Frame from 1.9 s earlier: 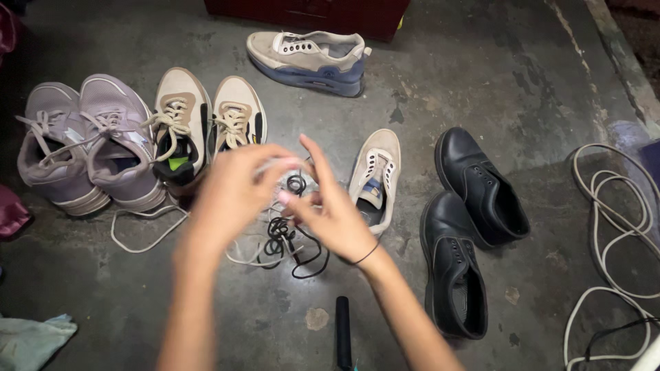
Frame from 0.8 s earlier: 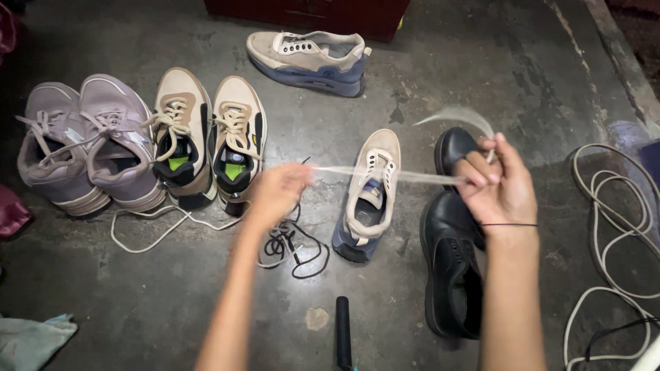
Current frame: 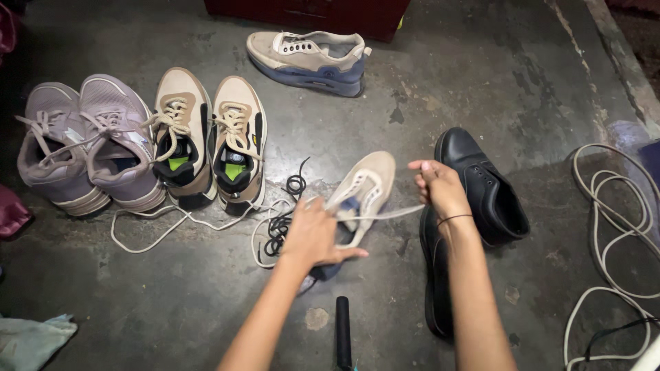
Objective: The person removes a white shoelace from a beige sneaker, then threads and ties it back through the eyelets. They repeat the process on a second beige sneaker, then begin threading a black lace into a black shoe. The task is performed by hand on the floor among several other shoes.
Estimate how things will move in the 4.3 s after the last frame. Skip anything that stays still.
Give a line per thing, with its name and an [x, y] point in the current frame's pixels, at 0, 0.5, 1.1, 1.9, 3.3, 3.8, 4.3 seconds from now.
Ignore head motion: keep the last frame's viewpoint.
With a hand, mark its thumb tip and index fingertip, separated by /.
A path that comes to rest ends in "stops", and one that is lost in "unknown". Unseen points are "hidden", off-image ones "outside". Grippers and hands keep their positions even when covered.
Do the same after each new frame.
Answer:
beige sneaker with blue sole: [351, 211] [336, 225] stops
white shoelace: [345, 218] [304, 156] [365, 159] [417, 173] [410, 177] stops
left hand: [365, 258]/[326, 223] [231, 125]/[219, 110] [366, 167]/[349, 161] [339, 208]/[335, 189] [335, 192]/[332, 185] stops
right hand: [425, 162]/[413, 170] [464, 137]/[458, 137] [408, 150]/[400, 159] [363, 175]/[362, 172] [345, 181]/[344, 172] [337, 198]/[347, 192] [343, 193]/[349, 192]

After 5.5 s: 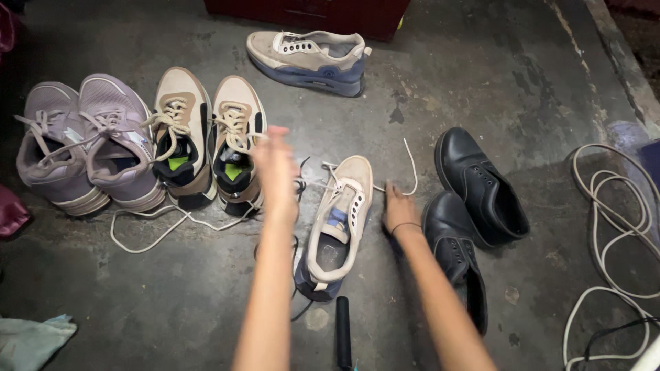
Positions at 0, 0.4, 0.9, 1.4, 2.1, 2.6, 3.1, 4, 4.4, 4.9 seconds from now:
white shoelace: [335, 177] [324, 195] [371, 139] [362, 142] [329, 149] [329, 149] [329, 149] [329, 150] [327, 153] [316, 170]
left hand: [273, 131]/[289, 135] [319, 167]/[307, 134] [386, 140]/[397, 134] [345, 120]/[348, 107] [351, 205]/[355, 195] [353, 207]/[357, 196] [355, 205]/[356, 194] [354, 209]/[357, 201] [351, 204]/[349, 201] [233, 116]/[245, 119]
right hand: [393, 208]/[391, 183] [382, 161]/[382, 166] [372, 134]/[368, 120] [396, 176]/[386, 182] [364, 195]/[367, 194] [364, 197]/[369, 196] [361, 195]/[365, 190] [362, 195]/[362, 197] [355, 198]/[359, 187] [353, 212]/[364, 188]

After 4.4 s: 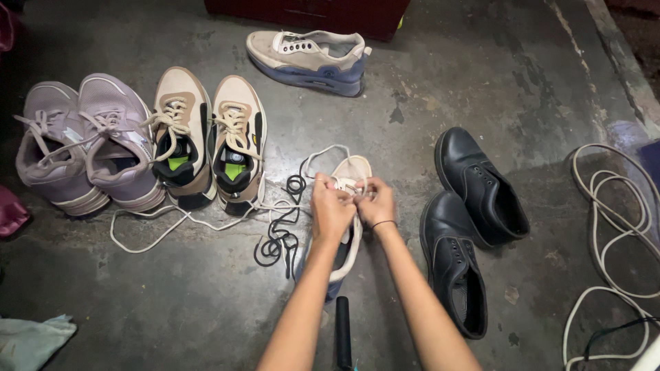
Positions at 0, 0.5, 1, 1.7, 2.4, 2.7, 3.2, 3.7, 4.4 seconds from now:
beige sneaker with blue sole: [344, 225] [336, 225] [336, 225] [333, 225] [335, 225] [324, 222] stops
white shoelace: [326, 151] [314, 168] [340, 196] [336, 193] [350, 188] [359, 181] [327, 175] [329, 155] [355, 157]
left hand: [350, 202]/[348, 199] [231, 114]/[243, 117] [321, 166]/[317, 171] [330, 200]/[319, 185] [346, 177]/[336, 180] [337, 152]/[330, 161] [334, 190]/[321, 146] [289, 129]/[294, 136] [326, 217]/[317, 183]
right hand: [354, 196]/[358, 185] [352, 211]/[363, 187] [357, 159]/[350, 165] [343, 236]/[348, 223] [365, 190]/[359, 185] [380, 156]/[379, 176] [347, 162]/[338, 165] [386, 172]/[378, 183] [461, 90]/[454, 85]

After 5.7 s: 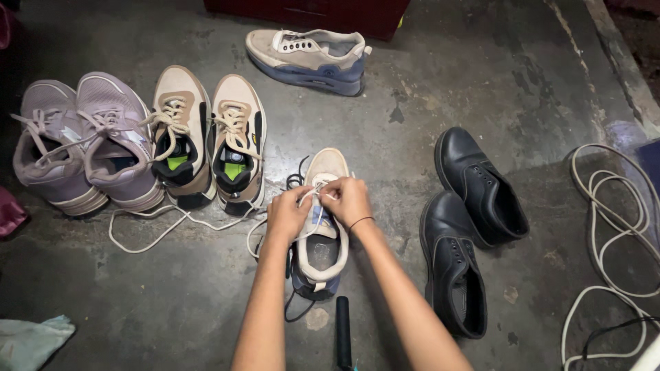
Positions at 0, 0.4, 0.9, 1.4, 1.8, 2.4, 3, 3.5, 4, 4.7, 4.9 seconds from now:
white shoelace: [313, 206] [313, 206] [317, 198] [294, 201] [300, 201] [293, 201] [294, 198] [304, 196] [344, 199] [337, 205] [330, 201]
left hand: [312, 196]/[310, 186] [311, 197]/[310, 186] [312, 186]/[309, 186] [210, 100]/[211, 99] [269, 175]/[262, 174] [324, 195]/[328, 188] [331, 202]/[329, 201] [336, 210]/[332, 204] [318, 218]/[294, 188] [318, 216]/[298, 194] [317, 219]/[300, 196]
right hand: [324, 196]/[325, 190] [322, 195]/[325, 189] [319, 195]/[324, 188] [321, 198]/[345, 171] [325, 200]/[349, 175] [345, 212]/[344, 200] [350, 211]/[343, 200] [347, 205]/[346, 204] [444, 146]/[452, 146] [368, 197]/[372, 189] [339, 212]/[343, 210]

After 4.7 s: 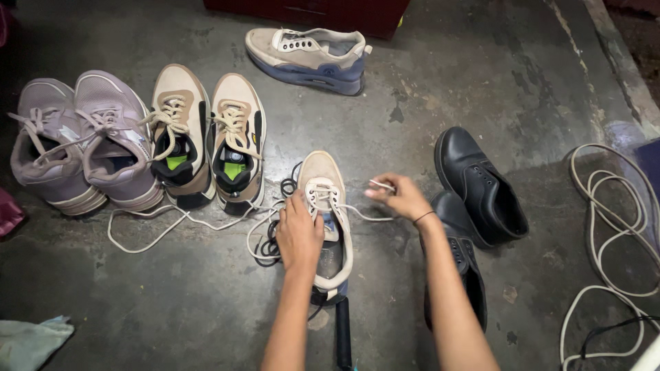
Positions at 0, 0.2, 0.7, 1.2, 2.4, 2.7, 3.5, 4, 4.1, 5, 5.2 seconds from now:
white shoelace: [338, 204] [331, 201] [325, 199] [321, 201] [309, 202] [317, 198] [320, 198] [330, 198] [334, 201] [326, 198] [324, 198]
left hand: [320, 216]/[300, 193] [319, 219]/[302, 196] [314, 215]/[311, 209] [311, 205]/[308, 200] [252, 149]/[255, 139] [322, 210]/[329, 198] [339, 213]/[338, 210] [334, 213]/[327, 206] [337, 215]/[327, 207] [329, 223]/[297, 205] [326, 216]/[304, 226]
right hand: [369, 196]/[373, 188] [341, 212]/[344, 209] [347, 195]/[338, 191] [334, 204]/[335, 200] [327, 226]/[346, 191] [338, 221]/[343, 209] [351, 216]/[348, 209] [377, 188]/[374, 190] [395, 179]/[393, 181] [341, 216]/[344, 205] [341, 225]/[336, 199]

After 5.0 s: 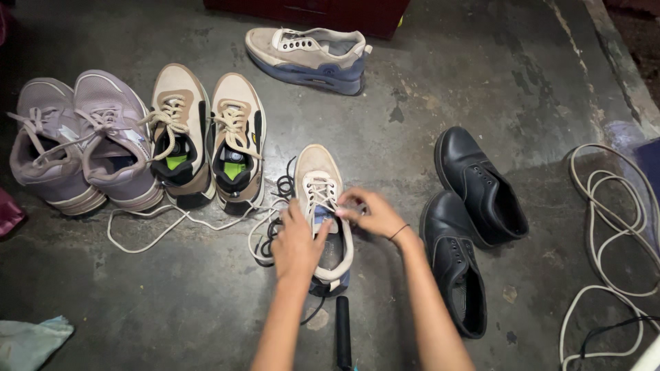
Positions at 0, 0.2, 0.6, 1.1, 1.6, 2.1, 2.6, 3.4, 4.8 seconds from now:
white shoelace: [324, 198] [321, 198] [354, 191] [346, 203] [330, 204] [328, 208] [324, 207] [321, 201] [322, 202]
left hand: [327, 223]/[295, 205] [323, 217]/[302, 226] [347, 145]/[348, 144] [324, 216]/[323, 220] [335, 207]/[333, 197] [334, 219]/[330, 215] [332, 227]/[333, 231] [324, 209]/[324, 205] [327, 205]/[325, 202]
right hand: [339, 216]/[342, 205] [338, 225]/[333, 200] [369, 170]/[360, 174] [416, 148]/[402, 147] [350, 196]/[344, 189] [337, 217]/[335, 208] [346, 229]/[338, 200] [343, 225]/[339, 203] [347, 229]/[340, 205]

